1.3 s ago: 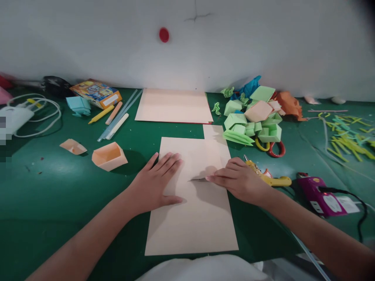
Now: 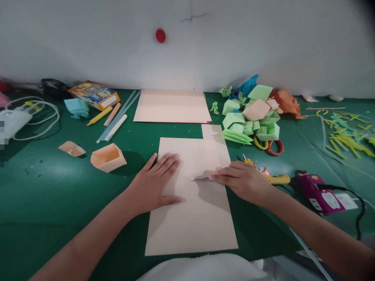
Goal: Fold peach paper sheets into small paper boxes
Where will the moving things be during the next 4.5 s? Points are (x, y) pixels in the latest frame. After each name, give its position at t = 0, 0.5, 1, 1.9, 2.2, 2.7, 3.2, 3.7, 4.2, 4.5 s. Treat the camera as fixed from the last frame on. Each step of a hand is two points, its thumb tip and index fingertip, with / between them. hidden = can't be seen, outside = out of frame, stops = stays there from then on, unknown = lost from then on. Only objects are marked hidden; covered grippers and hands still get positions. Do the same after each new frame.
red utility knife: (213, 177) (215, 177) (217, 177) (221, 177) (221, 177) (223, 177) (224, 177) (211, 177) (215, 177) (219, 177)
right hand: (225, 177)/(210, 177) (228, 178)/(212, 176) (229, 177)/(214, 176) (232, 177)/(218, 176) (233, 177)/(219, 176) (235, 178)/(220, 176) (236, 178)/(222, 177) (217, 180)/(203, 177) (226, 179)/(210, 177) (230, 178)/(215, 177)

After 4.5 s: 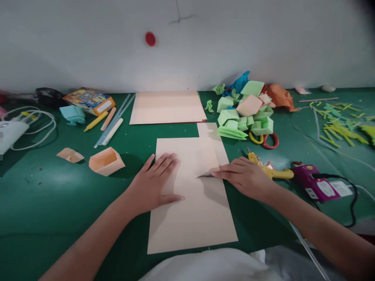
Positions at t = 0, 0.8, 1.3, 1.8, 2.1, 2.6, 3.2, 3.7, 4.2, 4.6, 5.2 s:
red utility knife: (216, 174) (223, 174) (226, 173) (227, 173) (228, 172) (231, 172) (233, 172) stops
large peach paper sheet: (190, 197) (189, 197) (189, 197) (189, 197) (190, 197) (189, 197) (189, 197) (189, 197) (185, 198) (184, 197) (171, 193)
right hand: (227, 174)/(213, 173) (233, 175)/(219, 174) (237, 175)/(221, 173) (239, 175)/(224, 174) (239, 175)/(225, 174) (243, 175)/(227, 173) (246, 175)/(229, 173) stops

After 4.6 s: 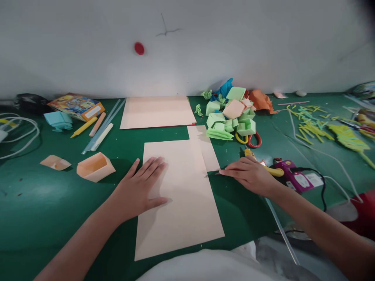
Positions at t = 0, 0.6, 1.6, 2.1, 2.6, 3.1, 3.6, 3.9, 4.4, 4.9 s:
red utility knife: (224, 171) (224, 171) (226, 160) (235, 161) stops
large peach paper sheet: (176, 199) (163, 196) (163, 196) (163, 203) (162, 208) (161, 208) (161, 212) (160, 212) (156, 207) (154, 200)
left hand: (166, 200)/(165, 164) (154, 197)/(153, 162) (154, 198)/(154, 162) (175, 197)/(176, 158) (178, 200)/(177, 155) (159, 194)/(162, 155) (151, 199)/(157, 157) (148, 200)/(153, 158) (141, 186)/(145, 160) (137, 177)/(139, 172)
right hand: (233, 173)/(219, 173) (231, 173)/(219, 172) (227, 159)/(218, 153) (175, 190)/(176, 161) (176, 197)/(177, 157) (176, 196)/(177, 159) (176, 198)/(177, 159) (176, 198)/(177, 159) (181, 175)/(176, 160) (181, 172)/(177, 161)

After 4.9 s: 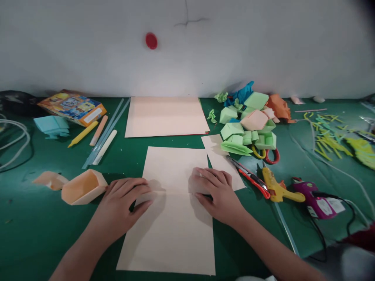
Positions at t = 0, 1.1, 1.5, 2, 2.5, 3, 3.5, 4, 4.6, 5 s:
large peach paper sheet: (171, 228) (182, 221) (181, 223) (180, 224) (181, 224) (181, 224) (179, 221) (179, 221) (176, 225) (175, 227)
left hand: (149, 197)/(150, 190) (156, 214)/(162, 213) (186, 247)/(193, 245) (186, 257)/(192, 249) (172, 235)/(173, 209) (173, 229)/(173, 202) (167, 219)/(164, 195) (162, 229)/(168, 202) (153, 262)/(161, 234) (162, 259)/(161, 229)
right hand: (198, 191)/(192, 177) (205, 193)/(195, 190) (204, 195)/(194, 191) (205, 203)/(186, 207) (206, 204)/(186, 204) (197, 233)/(179, 222) (196, 231)/(177, 220) (195, 233)/(175, 225) stops

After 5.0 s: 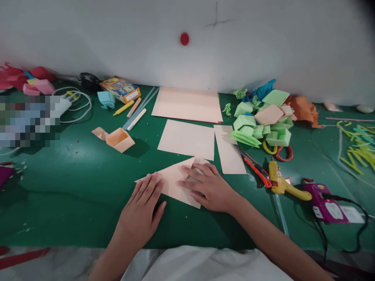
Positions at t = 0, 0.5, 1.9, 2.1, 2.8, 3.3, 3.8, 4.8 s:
large peach paper sheet: (176, 183) (176, 184) (177, 184) (177, 182) (177, 183) (185, 182) (177, 183) (181, 181)
left hand: (163, 201)/(166, 181) (162, 202)/(164, 182) (155, 203)/(157, 183) (156, 203)/(161, 184) (160, 206)/(161, 183) (156, 206)/(159, 183) (158, 206)/(160, 183) (161, 202)/(162, 189)
right hand: (192, 192)/(177, 181) (192, 192)/(176, 182) (196, 187)/(178, 181) (196, 187)/(178, 181) (195, 188)/(178, 181) (150, 210)/(146, 179) (177, 183)/(176, 161) (211, 170)/(205, 161)

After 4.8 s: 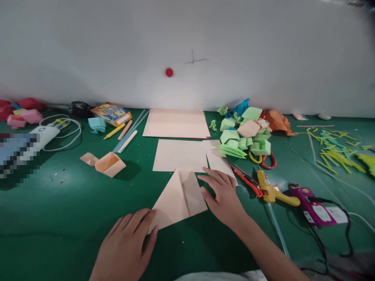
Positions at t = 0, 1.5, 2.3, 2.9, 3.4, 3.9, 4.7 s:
left hand: (157, 229)/(158, 213) (172, 192)/(180, 178) (171, 193)/(179, 180) (171, 193)/(178, 180) (171, 193)/(178, 180) (171, 193)/(180, 179) (175, 193)/(183, 180)
right hand: (205, 187)/(199, 178) (178, 167)/(179, 168) (179, 168)/(183, 167) (178, 168)/(181, 171) (178, 168)/(182, 168) (183, 165)/(185, 166) (271, 192)/(266, 186)

